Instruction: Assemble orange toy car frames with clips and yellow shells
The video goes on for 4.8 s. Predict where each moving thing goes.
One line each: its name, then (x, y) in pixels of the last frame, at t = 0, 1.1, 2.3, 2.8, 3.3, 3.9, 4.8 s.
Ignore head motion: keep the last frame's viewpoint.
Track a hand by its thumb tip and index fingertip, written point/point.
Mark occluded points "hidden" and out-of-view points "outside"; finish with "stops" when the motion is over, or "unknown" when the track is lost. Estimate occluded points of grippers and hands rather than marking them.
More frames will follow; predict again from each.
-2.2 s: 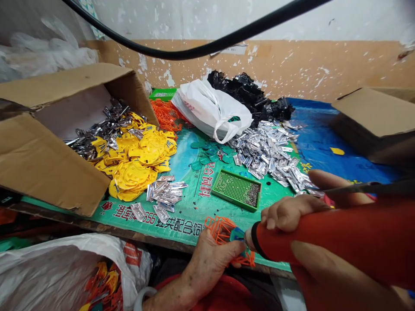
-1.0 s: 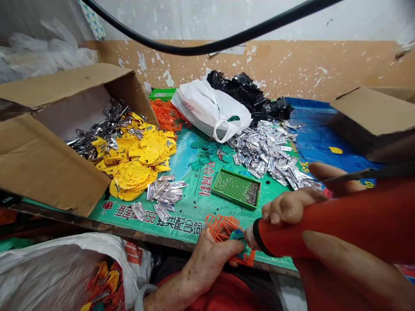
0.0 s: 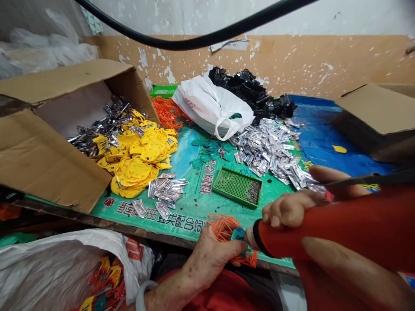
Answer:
orange electric screwdriver: (344, 229) (347, 230) (303, 135) (270, 136) (267, 137) (292, 129) (280, 161)
orange toy car frame with teal piece: (232, 238) (235, 254) (224, 228) (221, 218) (216, 211) (214, 211) (211, 210)
left hand: (250, 244)/(250, 244) (246, 260)/(249, 246) (229, 221)/(228, 222) (223, 213)/(222, 208) (219, 209)/(220, 205) (214, 209)/(215, 200) (215, 207)/(216, 200)
right hand: (305, 230)/(322, 173) (285, 242)/(292, 192) (253, 154)/(259, 155) (233, 154)/(238, 154) (229, 156)/(234, 156) (246, 150)/(255, 139) (250, 175)/(260, 139)

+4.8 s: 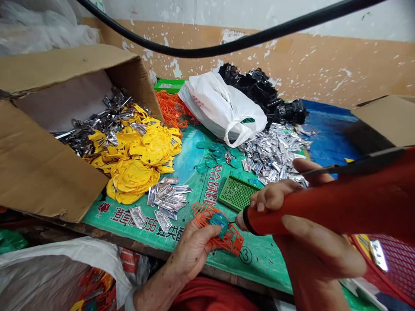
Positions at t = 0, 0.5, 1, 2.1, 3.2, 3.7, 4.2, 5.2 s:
orange electric screwdriver: (337, 203) (337, 202) (332, 207) (342, 223) (343, 229) (351, 237) (361, 241) (383, 206)
orange toy car frame with teal piece: (219, 228) (221, 229) (222, 232) (230, 241) (230, 241) (228, 243) (227, 245) (225, 250)
left hand: (224, 226)/(224, 216) (226, 226)/(226, 215) (225, 228)/(224, 217) (219, 227)/(219, 219) (220, 229)/(221, 223) (230, 232)/(222, 225) unknown
right hand: (290, 214)/(300, 163) (280, 215)/(298, 165) (290, 214)/(307, 162) (328, 243)/(338, 171) (336, 234)/(336, 177) (322, 251)/(331, 180) (325, 251)/(335, 183) (340, 225)/(329, 158)

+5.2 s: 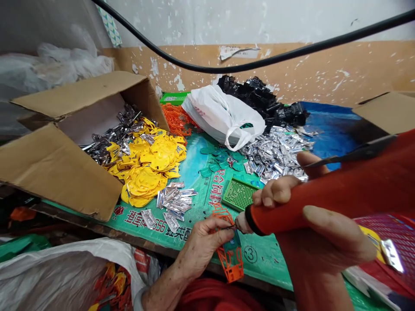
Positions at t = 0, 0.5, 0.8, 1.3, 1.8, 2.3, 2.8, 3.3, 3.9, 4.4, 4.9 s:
orange electric screwdriver: (340, 190) (331, 201) (340, 210) (339, 210) (350, 207) (336, 207) (332, 207) (330, 207) (333, 208) (337, 214) (316, 160)
orange toy car frame with teal piece: (228, 246) (223, 243) (222, 242) (222, 243) (221, 237) (224, 238) (223, 237) (227, 239) stops
left hand: (234, 232)/(235, 232) (231, 232)/(234, 236) (231, 234)/(236, 239) (231, 233)/(237, 239) (228, 230)/(227, 218) (228, 225)/(223, 215) (228, 225)/(223, 214) (229, 230)/(223, 213) (229, 232)/(223, 219) (229, 232)/(223, 219) (229, 228)/(226, 221)
right hand: (309, 207)/(304, 156) (305, 221)/(304, 163) (301, 228)/(303, 167) (288, 227)/(299, 169) (304, 214)/(324, 168) (287, 224)/(298, 173) (278, 225)/(292, 177) (278, 224)/(291, 176) (268, 225)/(280, 183) (266, 230)/(278, 190) (261, 174)/(271, 169)

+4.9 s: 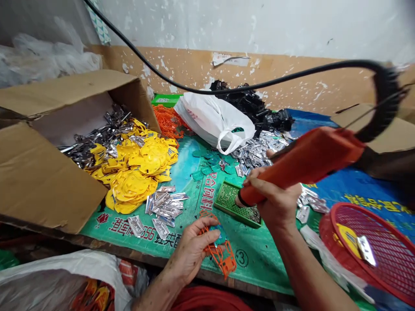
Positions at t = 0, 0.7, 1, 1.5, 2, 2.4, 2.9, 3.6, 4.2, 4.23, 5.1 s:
orange electric screwdriver: (302, 164) (277, 165) (278, 165) (278, 167) (276, 168) (316, 162) (305, 203) (297, 204) (295, 214) (295, 214) (336, 169)
orange toy car frame with teal piece: (219, 244) (221, 241) (221, 241) (222, 241) (221, 240) (222, 243) (220, 241) (219, 241) (217, 243) (217, 243) (214, 234)
left hand: (221, 232)/(218, 225) (221, 227)/(220, 220) (216, 223)/(217, 219) (218, 224)/(218, 219) (219, 225)/(217, 221) (218, 226)/(217, 220) (217, 228)/(217, 221) (218, 229)/(217, 221) (217, 231)/(218, 225) (217, 231)/(218, 225) (218, 232)/(205, 200)
right hand: (252, 178)/(261, 173) (235, 180)/(243, 179) (236, 181)/(243, 181) (236, 182)/(243, 186) (236, 182)/(241, 184) (255, 180)/(264, 172) (261, 221)/(271, 176) (251, 225)/(260, 178) (225, 235)/(234, 216) (224, 236)/(233, 220) (275, 181)/(281, 182)

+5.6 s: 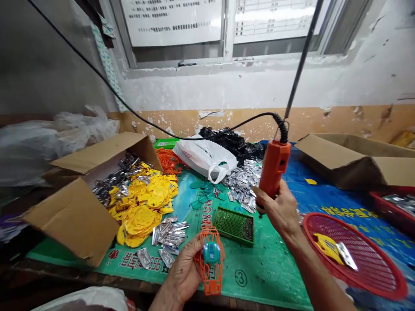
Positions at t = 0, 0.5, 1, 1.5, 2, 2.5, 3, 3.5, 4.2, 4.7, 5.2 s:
orange electric screwdriver: (272, 173) (256, 162) stops
orange toy car frame with teal piece: (211, 258) (202, 252) (201, 262) (202, 262) (196, 257) (200, 248) (202, 240) (202, 231) (208, 228) (212, 224) (205, 218)
silver clip: hidden hidden hidden hidden hidden (203, 213) (213, 228) (215, 225) (215, 230) (209, 230) (209, 228)
left hand: (209, 239)/(210, 233) (197, 241)/(200, 230) (205, 245)/(208, 237) (202, 252)/(206, 243) (197, 249)/(201, 244) (197, 237)/(201, 235) (202, 233)/(203, 229) (199, 237)/(199, 222) (203, 236)/(204, 218) (211, 234)/(214, 231) (208, 235)/(210, 225)
right hand: (257, 188)/(266, 183) (206, 201)/(203, 199) (199, 209)/(200, 204) (187, 225)/(187, 219) (180, 223)/(181, 218) (202, 215)/(204, 213) (209, 225)/(209, 223) (212, 221)/(210, 219) (214, 226)/(213, 216) (216, 234)/(216, 227) (216, 226)/(215, 226)

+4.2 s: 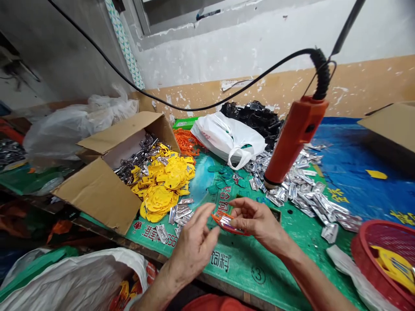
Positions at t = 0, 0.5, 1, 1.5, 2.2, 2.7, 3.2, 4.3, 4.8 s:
orange toy car frame with teal piece: (222, 220) (227, 217) (219, 209) (217, 211) (216, 212) (213, 213) (218, 209) (215, 213) (207, 246)
silver clip: (230, 225) (223, 223) (224, 221) (217, 229) (217, 231) (213, 231) (215, 227) hidden (214, 238)
left hand: (216, 228)/(219, 209) (225, 228)/(229, 224) (222, 228)/(225, 218) (211, 231)/(220, 225) (211, 231)/(219, 226) (207, 230)/(217, 228) (206, 228)/(210, 217) (208, 227)/(214, 235) (212, 250)/(214, 253)
right hand: (229, 221)/(229, 208) (231, 230)/(232, 221) (232, 221)/(230, 221) (232, 228)/(228, 226) (229, 230)/(227, 228) (225, 229)/(221, 227) (230, 225)/(223, 223) (221, 227)/(221, 228) (216, 242)/(224, 248)

